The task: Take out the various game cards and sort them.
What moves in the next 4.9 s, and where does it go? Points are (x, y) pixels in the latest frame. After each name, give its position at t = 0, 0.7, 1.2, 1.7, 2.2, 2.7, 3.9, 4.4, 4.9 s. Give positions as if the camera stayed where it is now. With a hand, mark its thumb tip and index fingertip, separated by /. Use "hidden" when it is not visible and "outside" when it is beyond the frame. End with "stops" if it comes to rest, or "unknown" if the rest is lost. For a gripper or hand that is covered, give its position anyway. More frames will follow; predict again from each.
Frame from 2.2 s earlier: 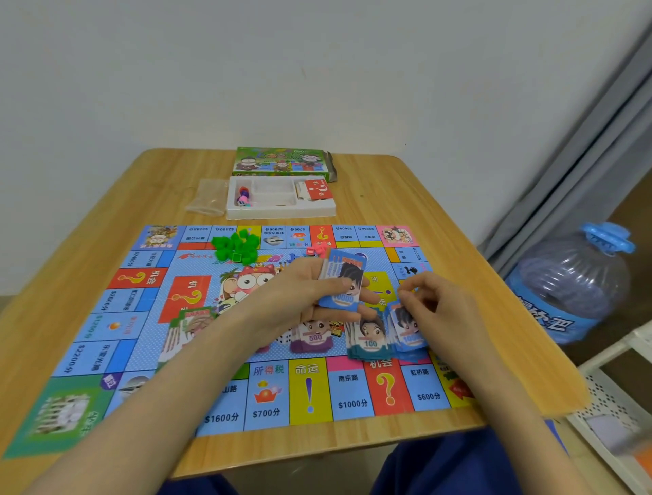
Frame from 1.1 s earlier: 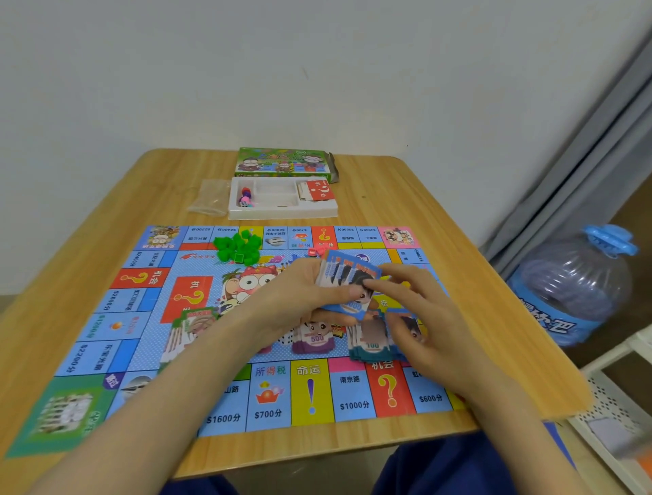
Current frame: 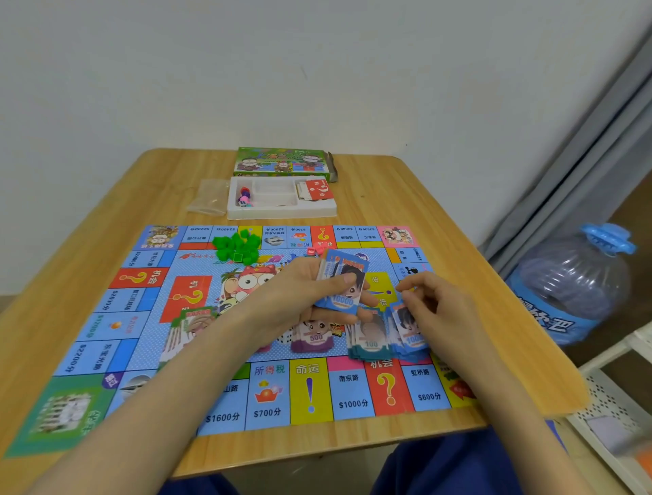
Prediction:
blue play money card: (344, 283) (345, 284) (355, 288) (366, 286) (403, 306) (413, 317) (405, 331) stops
right hand: (402, 288)/(395, 291) (394, 295)/(398, 292) (380, 309)/(363, 271) (392, 291)/(374, 268) (396, 284)/(402, 282) (410, 284)/(405, 280) (411, 296)/(411, 293) (410, 292)/(404, 298) (394, 307)/(365, 275)

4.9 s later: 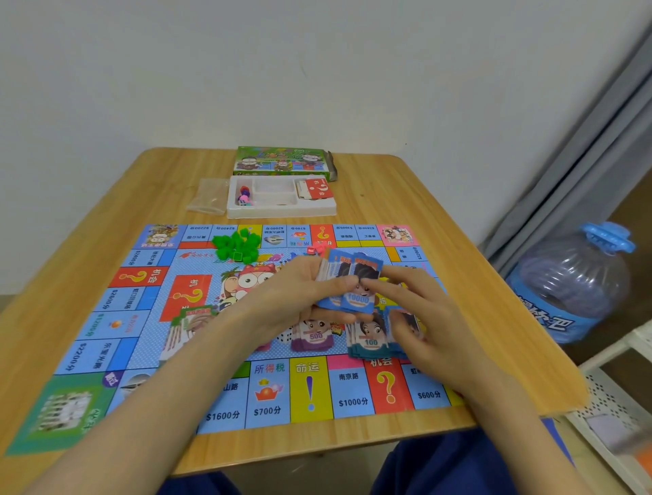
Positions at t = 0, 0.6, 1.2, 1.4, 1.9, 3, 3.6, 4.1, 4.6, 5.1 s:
stack of play money cards: (343, 282) (341, 280) (340, 279) (340, 279) (340, 279) (342, 282) (336, 278) (331, 271) (334, 272) (341, 277)
blue play money card: (362, 285) (420, 297) (408, 311) (407, 312) (404, 331) (405, 333) (405, 333) hidden hidden hidden
blue play money card: hidden (347, 281) (346, 280) (346, 280) (346, 280) (361, 288) (416, 297) (411, 318) (402, 333) (405, 333)
left hand: (361, 280)/(372, 275) (356, 278)/(370, 279) (355, 278)/(369, 276) (353, 276)/(367, 276) (353, 276)/(368, 274) (363, 285)/(372, 279) (358, 278)/(362, 281) (338, 262)/(361, 265) (341, 266)/(360, 265) (353, 276)/(366, 269)
right hand: (393, 306)/(364, 274) (415, 266)/(424, 265) (405, 281)/(402, 285) (407, 282)/(399, 283) (398, 302)/(391, 302) (390, 300)/(373, 270) (422, 271)/(423, 266) (408, 282)/(399, 287) (388, 302)/(390, 302) (396, 286)/(396, 262)

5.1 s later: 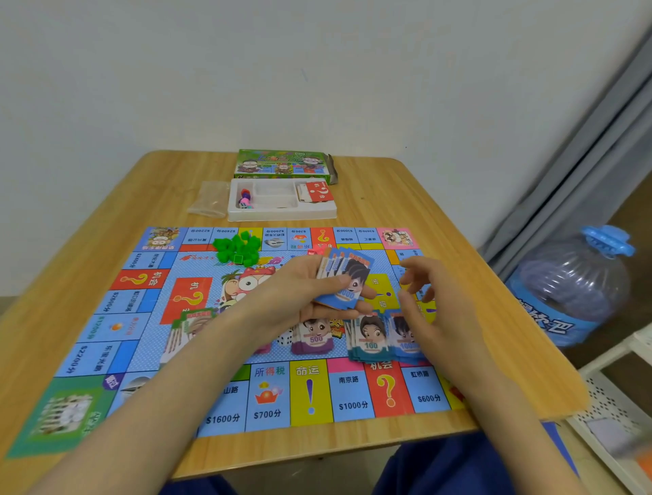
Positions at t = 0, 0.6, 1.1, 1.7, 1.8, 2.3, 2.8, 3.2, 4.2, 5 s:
blue play money card: (349, 282) (361, 286) (394, 295) (405, 331) (403, 335) (403, 336) (403, 336) (403, 336) hidden hidden
blue play money card: hidden hidden (349, 286) (349, 288) (349, 288) (351, 288) (357, 291) (361, 292) (406, 322) (405, 336)
left hand: (353, 279)/(367, 272) (355, 273)/(370, 278) (353, 279)/(366, 279) (352, 277)/(368, 280) (352, 277)/(367, 279) (354, 282)/(368, 278) (356, 286)/(362, 281) (359, 289)/(359, 278) (353, 281)/(353, 278) (359, 281)/(358, 277)
right hand: (396, 289)/(396, 265) (386, 305)/(373, 266) (411, 282)/(401, 274) (393, 296)/(397, 301) (390, 303)/(395, 305) (395, 289)/(393, 264) (386, 304)/(373, 272) (386, 307)/(369, 274) (402, 287)/(398, 297) (382, 308)/(371, 266)

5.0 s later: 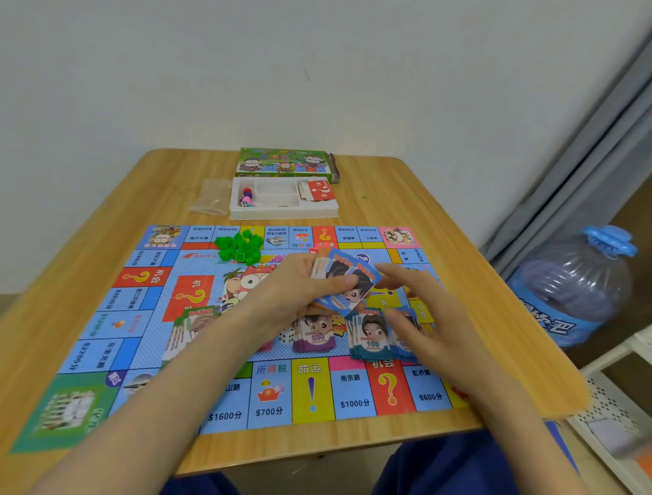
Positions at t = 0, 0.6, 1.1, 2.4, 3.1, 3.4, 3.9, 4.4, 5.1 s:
blue play money card: (357, 285) (403, 288) (410, 316) (409, 331) (409, 331) hidden hidden hidden hidden
blue play money card: hidden (341, 281) (340, 280) (351, 288) (428, 307) (413, 321) (406, 335) (411, 332) (411, 332)
blue play money card: hidden hidden hidden hidden (346, 286) (345, 284) (346, 284) (354, 284) (388, 286)
left hand: (361, 280)/(360, 276) (350, 268)/(362, 272) (350, 270)/(361, 273) (362, 277)/(367, 275) (356, 286)/(371, 276) (357, 287)/(370, 274) (357, 286)/(370, 272) (361, 289)/(367, 275) (353, 278)/(368, 275)
right hand: (384, 306)/(374, 265) (410, 273)/(407, 280) (400, 289)/(416, 277) (380, 314)/(361, 274) (421, 271)/(424, 282) (400, 288)/(409, 291) (392, 304)/(396, 301) (386, 308)/(366, 265) (409, 281)/(401, 273)

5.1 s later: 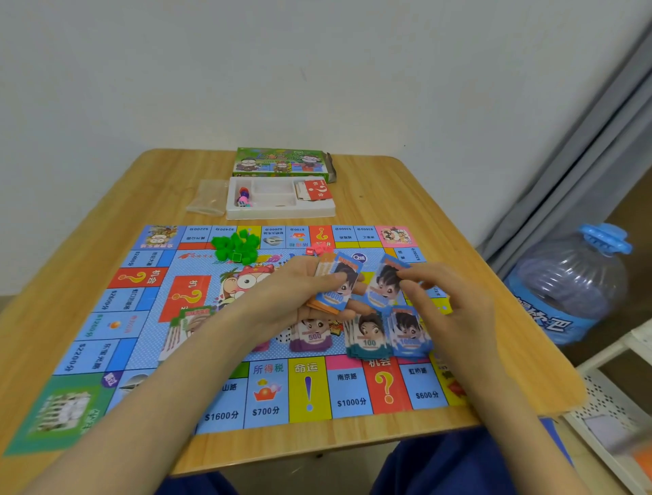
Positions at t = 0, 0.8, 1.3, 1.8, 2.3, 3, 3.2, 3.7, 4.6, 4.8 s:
stack of play money cards: (332, 285) (333, 282) (334, 283) (326, 286) (326, 281) (318, 264) (309, 246) (308, 241) (306, 236) (310, 232)
blue play money card: (384, 285) (404, 330) (402, 332) (402, 332) hidden hidden hidden hidden hidden hidden
blue play money card: (339, 284) (341, 281) (343, 282) (354, 286) (414, 323) (400, 334) stops
left hand: (349, 277)/(364, 274) (350, 276)/(363, 272) (352, 277)/(362, 270) (352, 268)/(364, 272) (347, 263)/(361, 273) (335, 247)/(349, 250) (321, 225)/(328, 237) (311, 236)/(331, 241) (307, 224)/(322, 224) (304, 220)/(325, 216)
right hand: (405, 279)/(397, 272) (392, 301)/(404, 289) (384, 296)/(380, 258) (388, 295)/(370, 264) (402, 282)/(419, 283) (387, 264)/(393, 244) (300, 295)/(306, 205) (287, 256)/(284, 203) (315, 225)/(314, 217) (323, 219)/(320, 218)

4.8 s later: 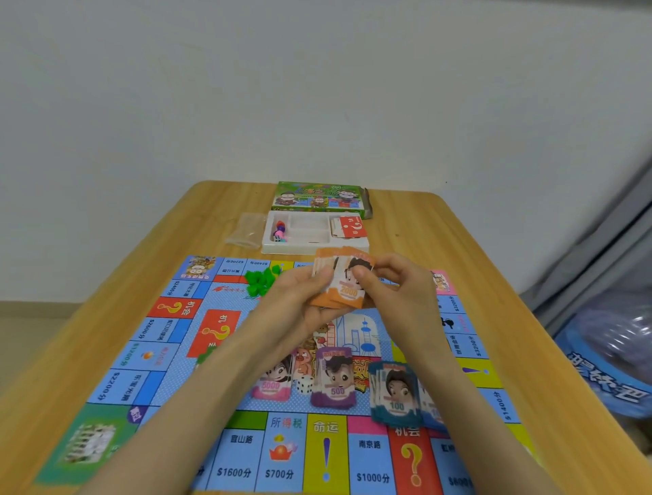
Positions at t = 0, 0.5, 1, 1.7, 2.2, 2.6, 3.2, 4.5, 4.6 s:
stack of play money cards: (340, 279) (340, 276) (336, 279) (334, 307) (327, 302) (280, 294) (170, 304) (151, 377) (151, 377)
left hand: (335, 267)/(356, 263) (331, 263)/(353, 265) (341, 280)/(346, 273) (355, 291)/(368, 284) (352, 310)/(357, 299) (317, 276)/(314, 275) (203, 291)/(219, 291) (199, 311)/(205, 312) (196, 306)/(204, 308)
right hand: (354, 266)/(351, 265) (357, 262)/(355, 264) (356, 265)/(360, 257) (307, 323)/(312, 252) (311, 321)/(297, 271) (269, 297)/(262, 241) (144, 319)/(151, 264) (174, 412)/(199, 344) (195, 394)/(213, 345)

